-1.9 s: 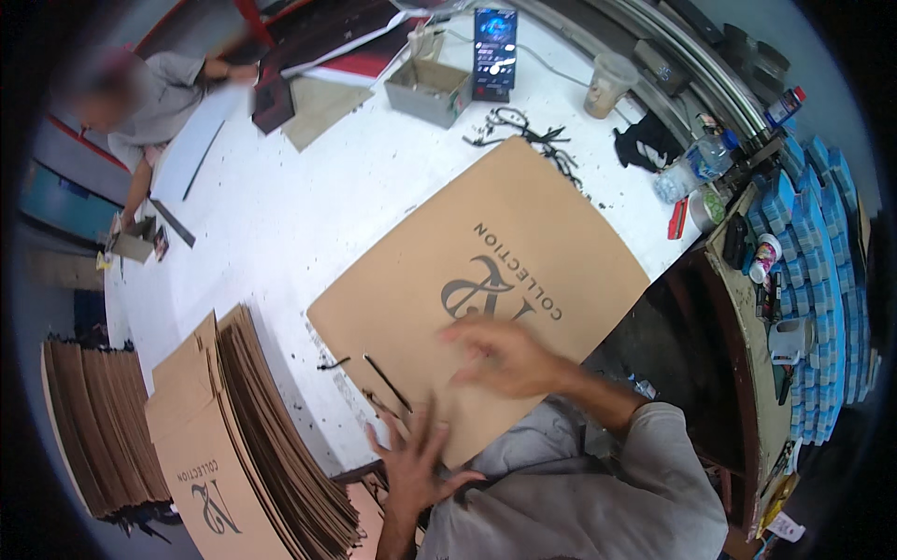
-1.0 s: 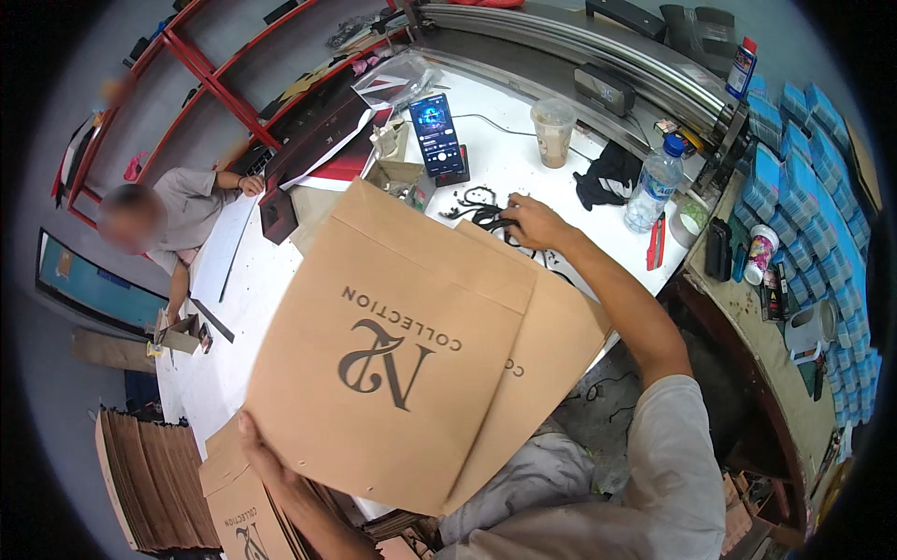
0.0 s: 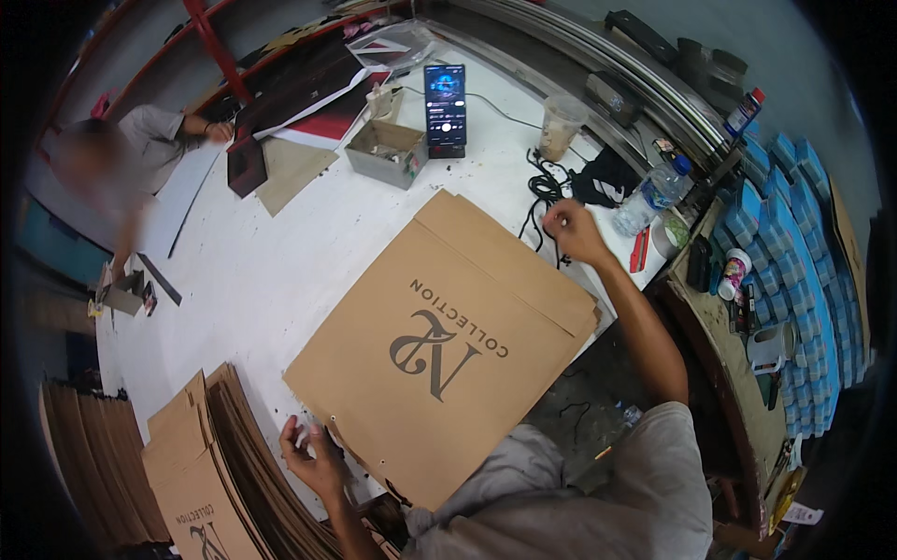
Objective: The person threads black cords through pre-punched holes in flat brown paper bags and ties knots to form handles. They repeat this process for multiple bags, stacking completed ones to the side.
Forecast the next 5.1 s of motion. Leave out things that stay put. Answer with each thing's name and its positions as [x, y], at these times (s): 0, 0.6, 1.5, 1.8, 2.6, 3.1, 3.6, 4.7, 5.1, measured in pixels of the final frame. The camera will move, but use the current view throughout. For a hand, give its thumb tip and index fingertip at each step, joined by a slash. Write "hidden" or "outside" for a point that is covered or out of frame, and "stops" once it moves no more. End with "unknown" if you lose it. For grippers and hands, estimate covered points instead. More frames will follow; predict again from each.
brown paper bag with logo: [435, 350] [438, 358] [438, 369] [438, 356] [438, 356] [438, 356] [438, 356] [429, 355] [418, 352]
black cord: [533, 224] [427, 359] [442, 373] [437, 365] [402, 374] [406, 376] [375, 396] [376, 385] [374, 394]
left hand: [315, 427]/[293, 418] [366, 443]/[332, 423] [358, 445]/[343, 429] [339, 466]/[329, 444] [342, 450]/[330, 449] [343, 446]/[343, 442] [326, 469]/[309, 464] [404, 464]/[375, 431] [404, 454]/[376, 431]
right hand: [543, 222]/[545, 217] [361, 406]/[361, 400] [370, 424]/[357, 409] [361, 452]/[352, 446] [354, 447]/[352, 445] [357, 435]/[352, 434] [427, 406]/[408, 388] [412, 448]/[408, 441] [425, 436]/[419, 430]

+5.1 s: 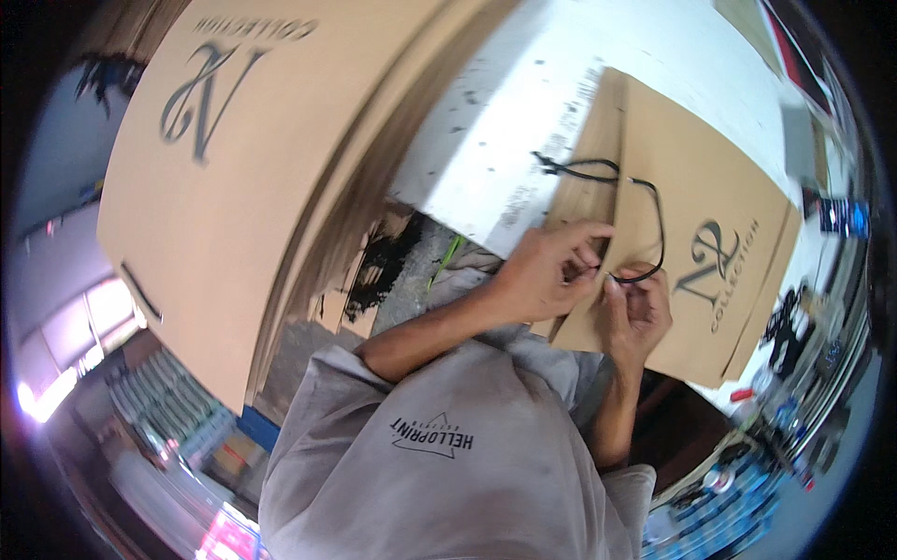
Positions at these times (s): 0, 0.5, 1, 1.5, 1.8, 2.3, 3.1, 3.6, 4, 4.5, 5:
brown paper bag with logo: [694, 245] [705, 245] [689, 247] [689, 247] [689, 247] [689, 247] [624, 237] [238, 91] stops
black cord: [659, 217] [662, 201] [639, 199] [640, 194] [635, 190] [625, 210] [440, 339] [135, 255] [134, 276] stops
black cord: hidden hidden hidden hidden hidden hidden hidden hidden [784, 286] [706, 260] [694, 258]
left hand: [586, 271]/[605, 227] [628, 285]/[631, 248] [602, 272]/[610, 246] [622, 279]/[638, 271] [621, 268]/[624, 258] [571, 289]/[576, 285] [367, 315]/[371, 318] [117, 255]/[131, 254] [368, 481]/[347, 429] [591, 174]/[575, 151] [602, 186]/[603, 152]
right hand: [610, 283]/[617, 275] [610, 313]/[621, 300] [613, 263]/[617, 251] [639, 264]/[634, 249] [637, 263]/[634, 245] [595, 269]/[609, 249] [773, 372]/[782, 352] [757, 295]/[759, 298] [779, 295]/[782, 285] [650, 240]/[663, 233] [632, 192]/[630, 188]

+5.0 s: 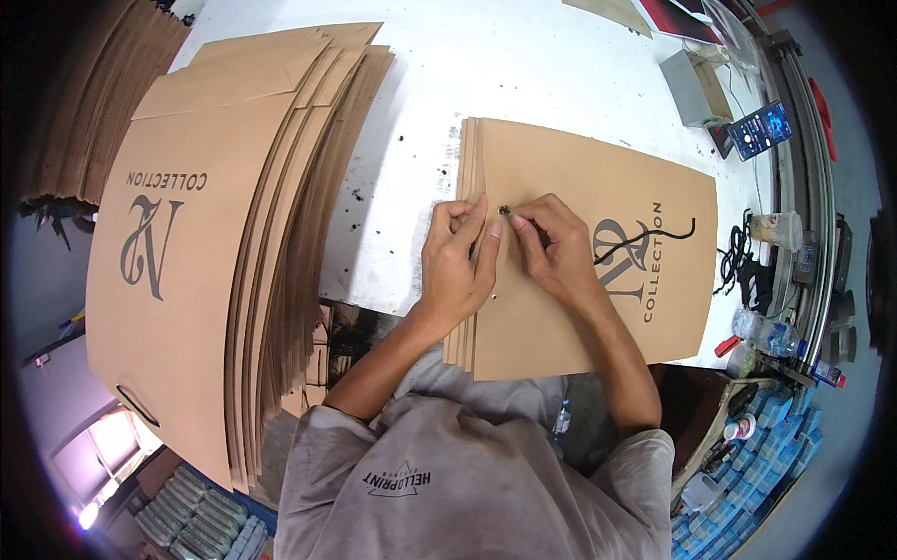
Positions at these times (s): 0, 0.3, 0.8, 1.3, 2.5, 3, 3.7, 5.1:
brown paper bag with logo: [596, 252] [595, 250] [595, 250] [596, 259] [596, 259] [596, 259] [601, 257] [614, 251]
black cord: [603, 255] [603, 252] [595, 252] [587, 248] [563, 229] [541, 233] [530, 241] [522, 254]
left hand: [492, 228]/[484, 197] [485, 222]/[489, 200] [483, 221]/[481, 205] [460, 221]/[477, 210] [443, 256]/[448, 257] [471, 294]/[460, 262] [484, 309]/[492, 268] [480, 314]/[480, 286]
right hand: [521, 221]/[519, 219] [519, 217]/[519, 217] [510, 216]/[513, 214] [489, 256]/[488, 252] [470, 246]/[472, 236] [629, 236]/[637, 239] [518, 311]/[523, 305] [492, 327]/[493, 323]

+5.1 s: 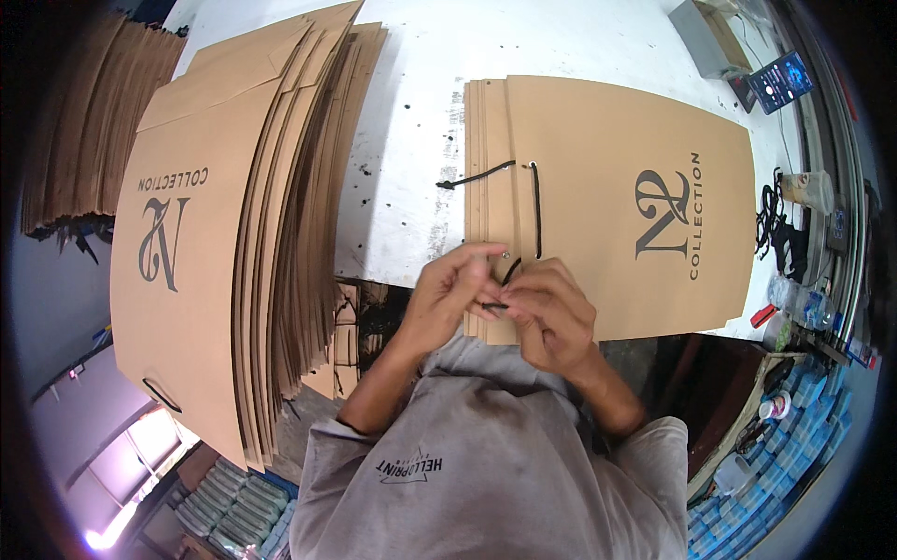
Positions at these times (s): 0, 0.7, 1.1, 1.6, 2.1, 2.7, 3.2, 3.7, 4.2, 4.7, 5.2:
brown paper bag with logo: [638, 210] [630, 210] [632, 215] [629, 210] [818, 311] [613, 224] [600, 222] stops
black cord: [537, 217] [532, 205] [523, 201] [472, 300] stops
black cord: hidden hidden hidden hidden [758, 259] [658, 206] [607, 215] [602, 217] [592, 226] [543, 159] [541, 169]
left hand: [498, 283]/[497, 254] [499, 260]/[500, 246] [486, 268]/[490, 264] [493, 343]/[508, 314] [208, 380]/[207, 282] [451, 175]/[429, 149] [475, 203]/[472, 180] [478, 203]/[477, 184] [444, 219]/[471, 199] [450, 222]/[443, 197] [470, 210]/[473, 200]
right hand: [509, 297]/[508, 291] [521, 269]/[518, 264] [516, 270]/[511, 259] [665, 231]/[669, 208] [793, 268]/[789, 264] [561, 202]/[562, 193] [502, 192]/[503, 189] [502, 196]/[501, 193] [489, 223]/[477, 207] [475, 213]/[471, 204] [485, 205]/[474, 205]

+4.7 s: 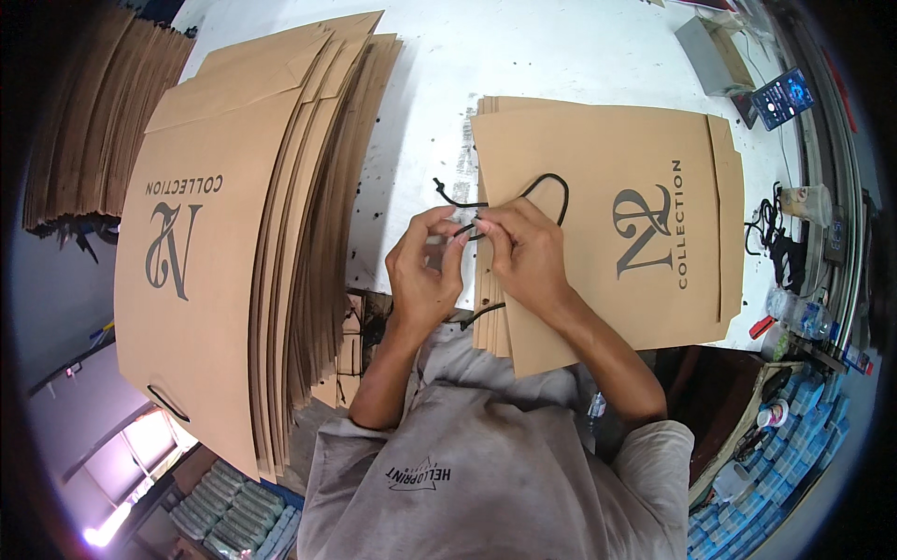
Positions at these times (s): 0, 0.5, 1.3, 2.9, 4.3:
brown paper bag with logo: [610, 231] [610, 231] [608, 236] [639, 224] [619, 215]
black cord: [554, 178] [551, 188] [556, 192] [542, 234] [530, 226]
left hand: [461, 237]/[454, 213] [481, 226]/[484, 217] [500, 287]/[488, 257] [497, 307]/[492, 268] [519, 358]/[534, 326]
right hand: [486, 229]/[482, 220] [496, 222]/[485, 222] [551, 291]/[551, 285] [516, 308]/[512, 299] [647, 265]/[659, 238]

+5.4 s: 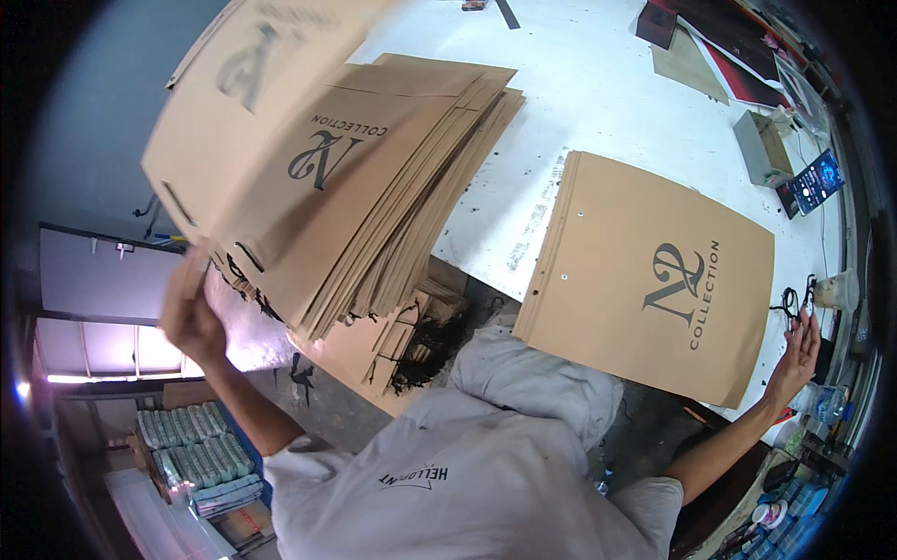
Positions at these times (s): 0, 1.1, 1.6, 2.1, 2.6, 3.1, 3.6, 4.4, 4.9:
brown paper bag with logo: [245, 91] [344, 159] stops
brown paper bag with logo: [652, 277] [652, 277] [652, 277] [660, 275] [666, 278] [670, 280] [659, 286] [662, 286] [670, 292]
black cord: [178, 203] [259, 215] stops
black cord: hidden [662, 257] [658, 255] [658, 258] [647, 261] [641, 254] [624, 253] [627, 242] [607, 249]
left hand: [193, 283]/[186, 258] [581, 242]/[575, 218] [587, 251]/[578, 223] [572, 227]/[579, 203] [543, 217]/[541, 200] [565, 207]/[575, 210] [552, 233]/[559, 212] [535, 237]/[541, 231] [576, 302]/[572, 270]
right hand: [801, 326]/[807, 314] [604, 228]/[605, 225] [606, 225]/[606, 225] [601, 228]/[602, 226] [585, 230]/[588, 222] [555, 263]/[555, 250] [567, 240]/[569, 236] [573, 238]/[573, 232] [647, 286]/[651, 284]

